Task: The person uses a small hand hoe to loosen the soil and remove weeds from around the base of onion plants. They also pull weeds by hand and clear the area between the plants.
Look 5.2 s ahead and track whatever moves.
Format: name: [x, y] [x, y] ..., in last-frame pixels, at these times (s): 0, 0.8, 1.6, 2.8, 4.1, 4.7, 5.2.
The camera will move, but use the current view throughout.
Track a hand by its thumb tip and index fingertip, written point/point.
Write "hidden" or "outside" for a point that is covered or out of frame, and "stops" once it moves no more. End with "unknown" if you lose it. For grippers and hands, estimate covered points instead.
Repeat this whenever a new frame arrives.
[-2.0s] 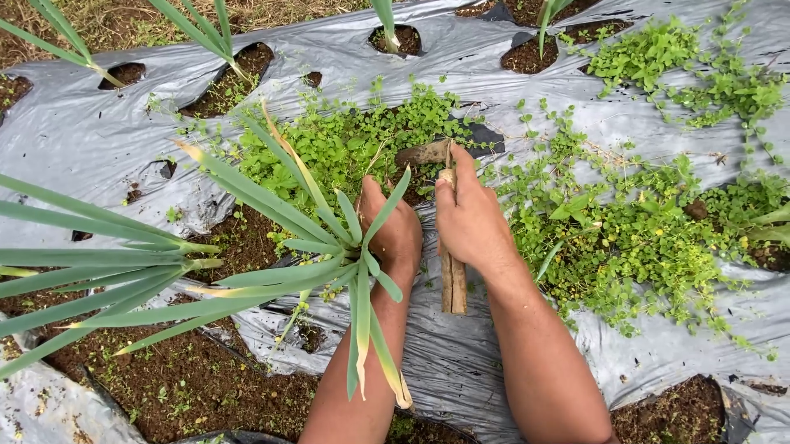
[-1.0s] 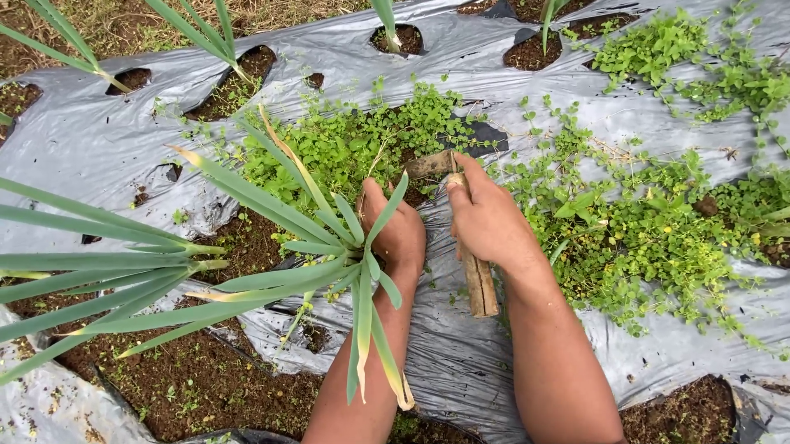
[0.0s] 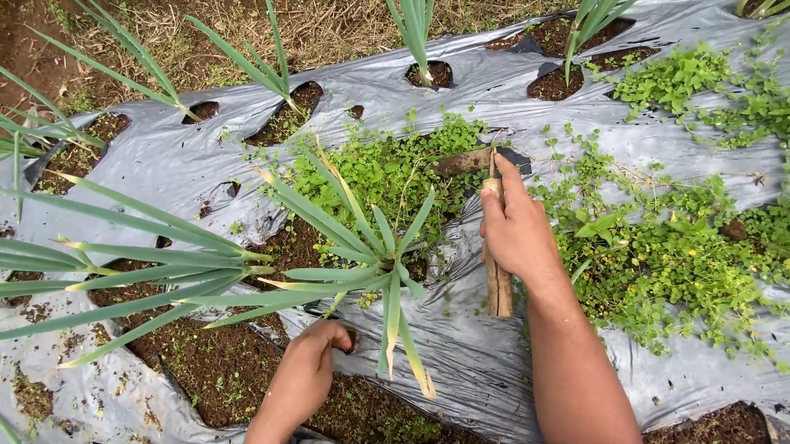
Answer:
small hand hoe with wooden handle: [492, 192] [486, 189] [476, 193] [478, 210] [464, 208] [465, 191] [445, 207]
left hand: [321, 351]/[347, 354] [417, 208]/[445, 190] [356, 190]/[362, 162] [414, 222]/[401, 181] [358, 238]/[403, 193] [406, 206]/[400, 186] [401, 195]/[399, 191]
right hand: [486, 191]/[496, 156] [481, 194]/[487, 161] [472, 196]/[478, 163] [473, 220]/[476, 177] [461, 217]/[470, 175] [454, 207]/[468, 161] [431, 227]/[447, 188]

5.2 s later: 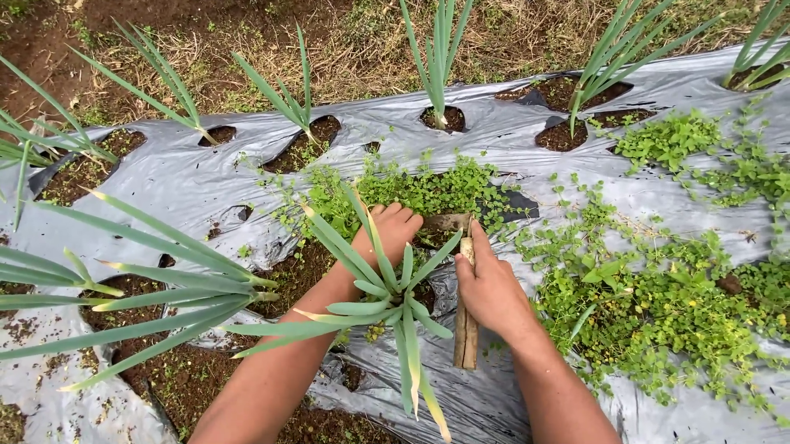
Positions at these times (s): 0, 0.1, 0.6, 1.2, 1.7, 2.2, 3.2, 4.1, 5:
small hand hoe with wooden handle: [467, 250] [472, 253] [459, 263] [476, 246] [490, 254] [497, 232] [484, 240] stops
left hand: [413, 232]/[413, 228] [413, 232]/[412, 231] [395, 224]/[393, 233] [393, 251]/[418, 247] [430, 248]/[424, 237] [384, 216]/[381, 206] [408, 219]/[402, 219] [418, 214]/[414, 208] [420, 218]/[413, 208]
right hand: [453, 270]/[468, 231] [452, 270]/[467, 233] [454, 273]/[463, 239] [462, 268]/[473, 235] [483, 261]/[495, 232] [485, 244]/[509, 207] [461, 265]/[489, 217] stops

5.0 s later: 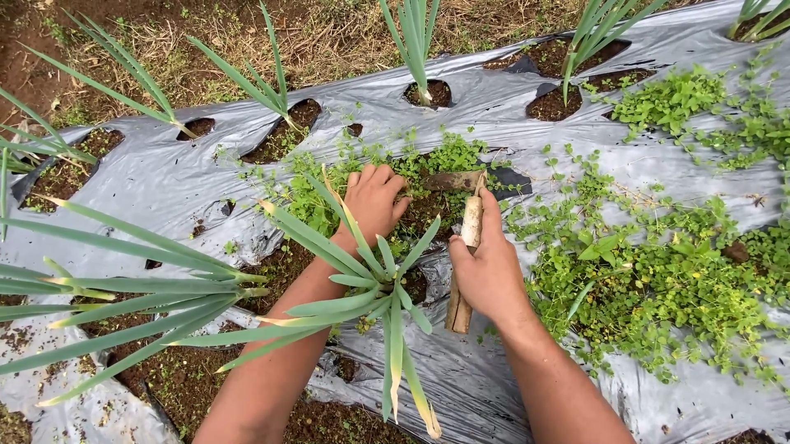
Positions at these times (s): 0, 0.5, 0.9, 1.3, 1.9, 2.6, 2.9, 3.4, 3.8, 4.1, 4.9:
small hand hoe with wooden handle: [472, 218] [458, 221] [443, 229] [465, 219] [464, 219] [462, 219] [462, 218] [459, 220] [457, 219] [462, 218] [466, 217]
left hand: [408, 201]/[401, 191] [407, 198]/[403, 192] [403, 198]/[397, 191] [412, 198]/[403, 193] [420, 201]/[408, 189] [412, 201]/[403, 189] [409, 199]/[403, 189] [402, 197]/[399, 188] [387, 199]/[389, 191] [385, 205]/[383, 204] [376, 195]/[377, 187]

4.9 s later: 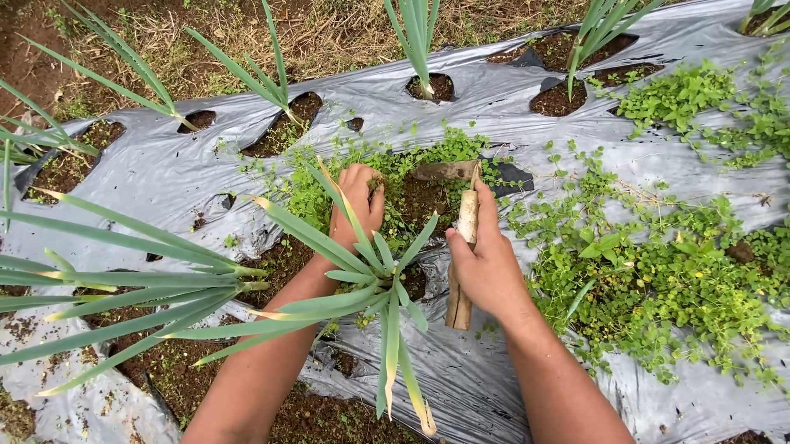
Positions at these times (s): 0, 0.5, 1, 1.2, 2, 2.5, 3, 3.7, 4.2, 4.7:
small hand hoe with wooden handle: [468, 212] [455, 208] [452, 216] [461, 210] [451, 215] [449, 220] [461, 224] [456, 217] [454, 226] [457, 228]
left hand: [378, 189]/[379, 181] [398, 183]/[393, 172] [393, 184]/[388, 175] [410, 198]/[394, 172] [395, 194]/[390, 189] [391, 195]/[388, 189] [387, 197]/[388, 185] [374, 206]/[386, 200] [412, 230]/[407, 189] [373, 211]/[379, 204]
right hand: [456, 241]/[476, 185] [438, 237]/[465, 177] [438, 240]/[459, 184] [449, 222]/[471, 178] [437, 241]/[458, 185] [435, 238]/[453, 187] [444, 249]/[463, 201] [437, 246]/[462, 188] [441, 247]/[456, 192] [450, 242]/[458, 197]

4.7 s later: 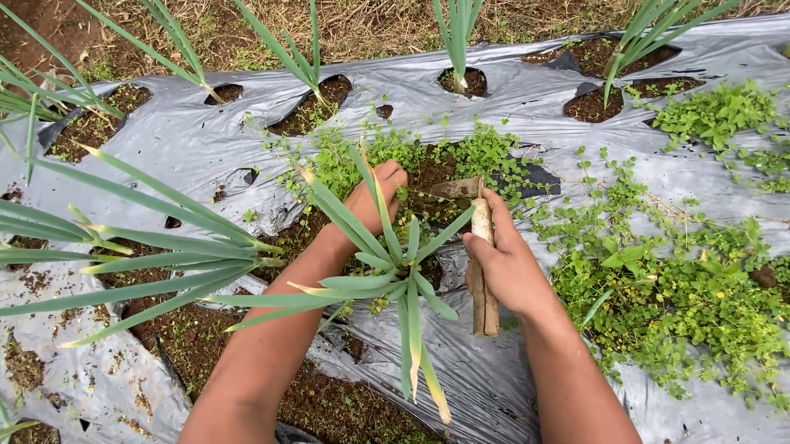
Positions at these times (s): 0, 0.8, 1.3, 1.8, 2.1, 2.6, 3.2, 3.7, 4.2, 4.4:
small hand hoe with wooden handle: [481, 221] [475, 228] [464, 225] [463, 230] [463, 231] [460, 227] [463, 221] [477, 204] [463, 204] [470, 206]
left hand: [393, 198]/[401, 192] [403, 188]/[394, 191] [401, 191]/[395, 189] [391, 199]/[393, 190] [384, 198]/[393, 188] [388, 183]/[390, 183] [394, 201]/[397, 187] [412, 192]/[400, 184] [407, 177]/[400, 149] [414, 167]/[398, 136]
right hand: [474, 235]/[485, 190] [470, 245]/[472, 196] [447, 244]/[457, 187] [450, 244]/[465, 194] [453, 247]/[461, 195] [448, 240]/[461, 190] [453, 235]/[466, 183] [455, 218]/[481, 172] [451, 214]/[478, 170] [452, 216]/[474, 173]

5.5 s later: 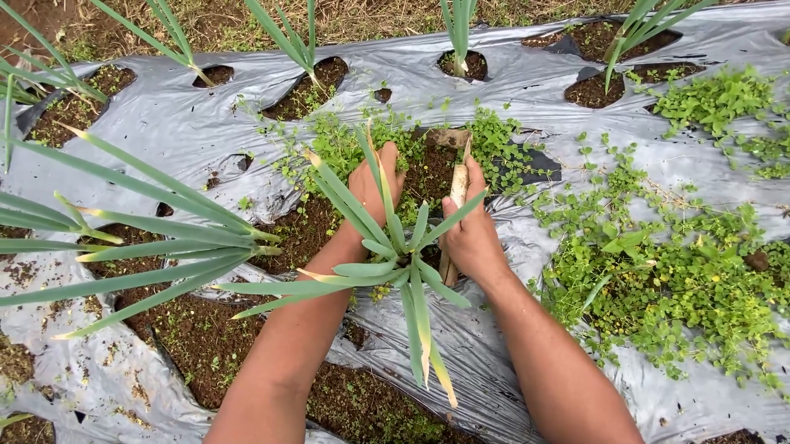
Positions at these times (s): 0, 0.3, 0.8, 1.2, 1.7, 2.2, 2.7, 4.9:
small hand hoe with wooden handle: [459, 184] [452, 183] [459, 184] [468, 191] [470, 193] [489, 191] [461, 197] [356, 410]
left hand: [402, 170]/[393, 165] [405, 165]/[393, 163] [404, 165]/[393, 165] [400, 167]/[400, 140] [390, 177]/[390, 168] [416, 190]/[406, 175] [368, 207]/[364, 215] [248, 359]/[252, 322]
right hand: [448, 200]/[472, 157] [444, 204]/[469, 156] [455, 200]/[471, 155] [464, 209]/[482, 165] [467, 201]/[474, 166] [478, 209]/[495, 164] [451, 216]/[467, 168] unknown

